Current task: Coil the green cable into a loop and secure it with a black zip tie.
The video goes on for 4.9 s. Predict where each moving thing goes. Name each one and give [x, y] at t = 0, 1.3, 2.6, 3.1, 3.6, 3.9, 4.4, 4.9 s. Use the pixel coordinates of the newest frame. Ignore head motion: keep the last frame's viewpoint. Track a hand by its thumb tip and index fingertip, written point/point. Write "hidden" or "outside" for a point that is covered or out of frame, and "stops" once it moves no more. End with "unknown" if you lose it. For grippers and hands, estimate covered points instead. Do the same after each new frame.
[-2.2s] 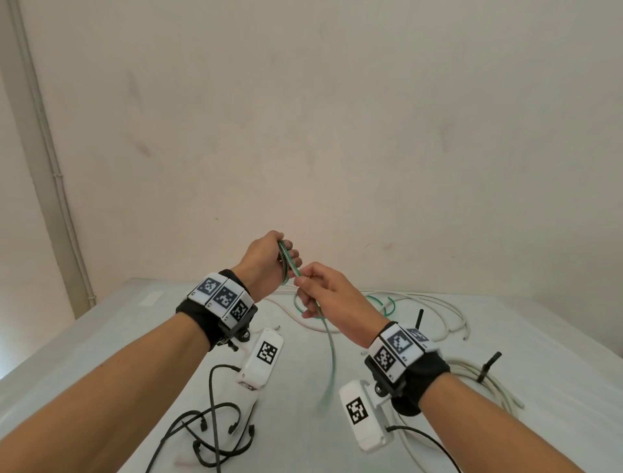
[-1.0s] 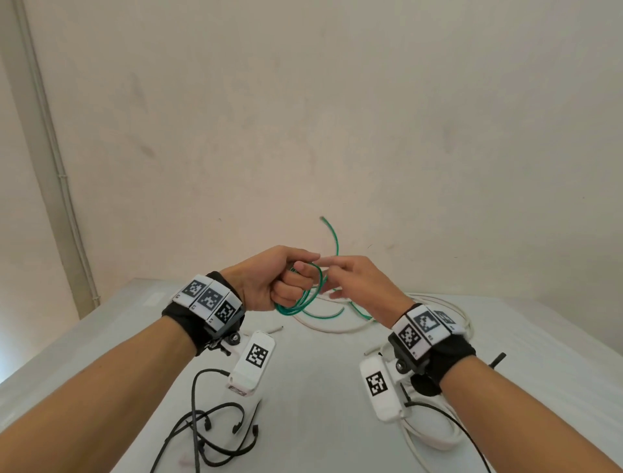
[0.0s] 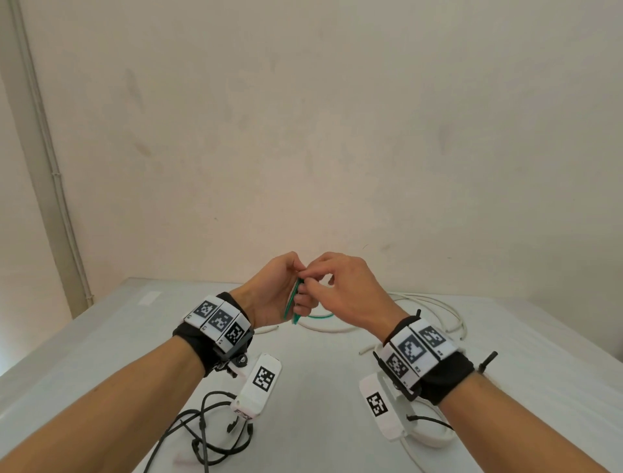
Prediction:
green cable: [294, 299] [300, 279] [288, 322] [300, 318] [300, 316] [301, 321] [285, 339] [288, 351]
black zip tie: [214, 406] [214, 406] [214, 406] [214, 406] [214, 406] [214, 406] [207, 400] [274, 335]
left hand: [306, 272]/[313, 281] [299, 261]/[297, 259] [299, 247]/[302, 300] [313, 247]/[305, 295] [297, 275]/[299, 297] [269, 314]/[273, 329] [227, 391]/[224, 390] [273, 326]/[275, 331]
right hand: [305, 281]/[296, 278] [292, 288]/[295, 290] [292, 283]/[288, 301] [307, 278]/[306, 298] [307, 280]/[311, 300] [304, 288]/[312, 303] [286, 306]/[294, 320] [281, 312]/[294, 330]

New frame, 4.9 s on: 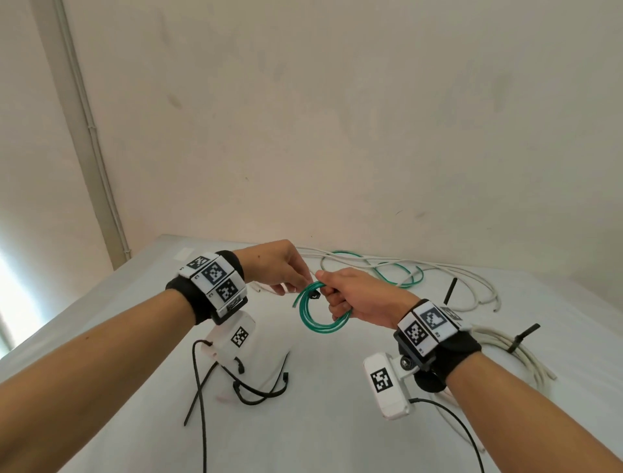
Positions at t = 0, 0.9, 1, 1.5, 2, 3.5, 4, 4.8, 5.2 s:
black zip tie: [312, 292] [326, 280] [316, 258] [323, 249] [312, 247] [318, 270] [322, 281] [328, 290] [328, 288]
left hand: [308, 284]/[309, 289] [317, 273]/[316, 271] [317, 257]/[317, 257] [332, 267]/[330, 253] [323, 260]/[324, 256] [319, 268]/[330, 271] [321, 270]/[332, 277] [323, 277]/[337, 281] [322, 275]/[334, 280]
right hand: [317, 270]/[331, 289] [324, 278]/[329, 296] [327, 276]/[331, 292] [332, 269]/[332, 285] [319, 273]/[326, 290] [318, 278]/[330, 298] [320, 278]/[323, 295] [325, 282]/[328, 300] [325, 280]/[325, 299]

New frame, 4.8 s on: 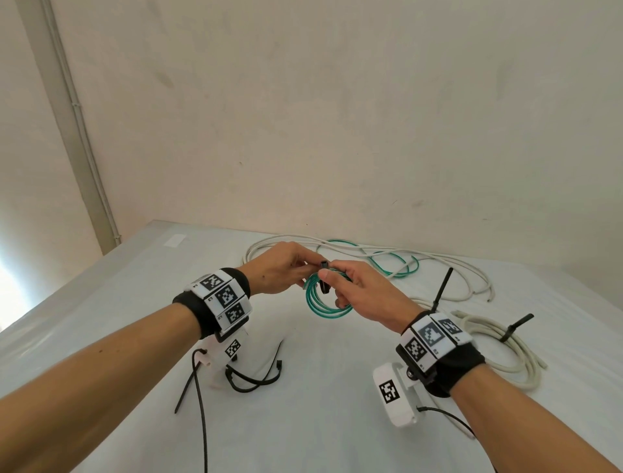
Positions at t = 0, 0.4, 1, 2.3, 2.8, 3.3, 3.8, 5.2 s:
green cable: [328, 295] [326, 296] [328, 290] [336, 282] [338, 266] [332, 293] [338, 276] [333, 286]
black zip tie: [324, 277] [324, 275] [328, 268] [335, 248] [339, 244] [324, 249] [338, 245] [331, 239]
left hand: [319, 264]/[332, 269] [317, 263]/[330, 268] [323, 257]/[328, 252] [328, 229]/[333, 232] [329, 236]/[334, 241] [312, 219]/[321, 226] [329, 227]/[336, 233] [331, 243]/[332, 243]
right hand: [321, 270]/[323, 288] [321, 268]/[320, 287] [326, 259]/[331, 273] [335, 252]/[347, 267] [346, 238]/[343, 251] [331, 262]/[337, 275] [344, 250]/[348, 261] [336, 254]/[343, 270]

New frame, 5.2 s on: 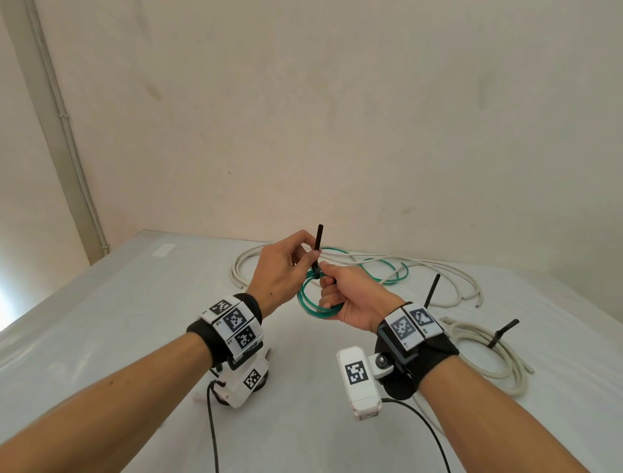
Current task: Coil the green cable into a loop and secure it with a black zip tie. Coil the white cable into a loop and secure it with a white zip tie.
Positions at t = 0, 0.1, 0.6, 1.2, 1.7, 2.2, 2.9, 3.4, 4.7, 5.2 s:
green cable: [319, 295] [319, 294] [331, 283] [331, 293] [338, 289] [347, 281] [362, 292] [417, 279] [496, 340] [496, 340]
black zip tie: [317, 248] [316, 247] [335, 245] [340, 244] [344, 235] [355, 233] [360, 264] [419, 247] [473, 319] [473, 319]
left hand: [317, 251]/[318, 252] [316, 251]/[317, 252] [329, 263]/[333, 261] [334, 265]/[339, 271] [345, 261]/[351, 259] [351, 254]/[355, 251] [350, 275]/[349, 292] [389, 260]/[387, 291] [391, 315]/[385, 322] [328, 292]/[335, 284]
right hand: [323, 262]/[329, 279] [322, 263]/[327, 277] [346, 249]/[335, 272] [339, 252]/[334, 257] [343, 244]/[337, 249] [352, 239]/[347, 240] [376, 284]/[366, 282] [427, 272]/[423, 273] [483, 286]/[477, 288] [372, 278]/[368, 287]

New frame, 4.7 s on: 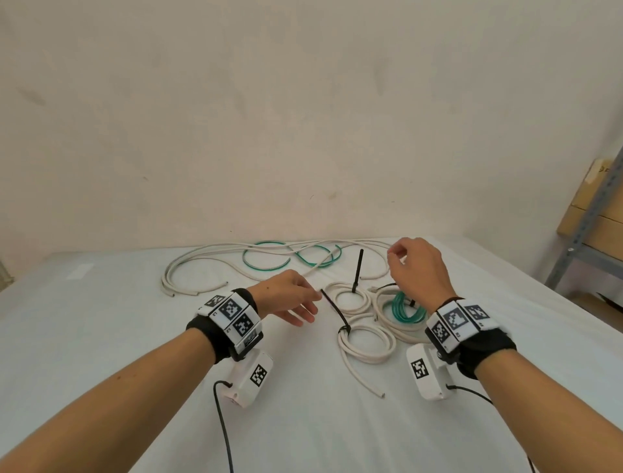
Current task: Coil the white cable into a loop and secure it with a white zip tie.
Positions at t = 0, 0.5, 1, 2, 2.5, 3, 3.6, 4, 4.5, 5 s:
white cable: [248, 275] [248, 275] [258, 210] [226, 179] [141, 140] [155, 178] [127, 199] [165, 202] [176, 212] [197, 208]
left hand: [318, 293]/[315, 301] [264, 284]/[272, 275] [267, 232]/[266, 235] [241, 237]/[240, 224] [225, 169]/[227, 184] [233, 200]/[236, 213] [212, 203]/[200, 217] [224, 211]/[222, 221] [223, 211]/[227, 219] [256, 220]/[270, 260]
right hand: [394, 253]/[390, 256] [299, 263]/[297, 272] [290, 227]/[293, 246] [294, 176]/[285, 194] [271, 191]/[276, 215] [273, 187]/[252, 201] [255, 212]/[244, 232] [258, 215]/[243, 230] [260, 215]/[250, 230] [278, 199]/[277, 220]

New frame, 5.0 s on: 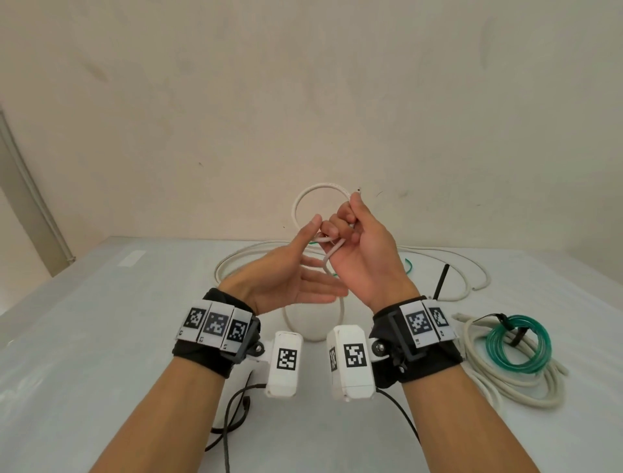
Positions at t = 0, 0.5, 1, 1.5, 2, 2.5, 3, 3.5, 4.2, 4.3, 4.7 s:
white cable: [323, 215] [325, 229] [314, 257] [324, 239] [317, 243] [322, 247] [315, 261] [318, 257] [325, 252] [323, 251] [324, 240]
left hand: [325, 219]/[334, 268] [300, 223]/[309, 230] [296, 223]/[315, 231] [294, 220]/[312, 228] [295, 209]/[305, 217] [301, 215]/[315, 216] [309, 230]/[319, 242] [306, 248]/[327, 240] [317, 242]/[336, 230] [316, 238]/[335, 222] [309, 234]/[316, 231]
right hand: [354, 195]/[352, 222] [353, 206]/[349, 228] [329, 228]/[330, 251] [350, 210]/[349, 233] [343, 215]/[342, 235] [344, 215]/[345, 242] [328, 224]/[337, 249] [328, 235]/[326, 233] [341, 232]/[345, 243] [340, 231]/[344, 236] [334, 222]/[336, 233]

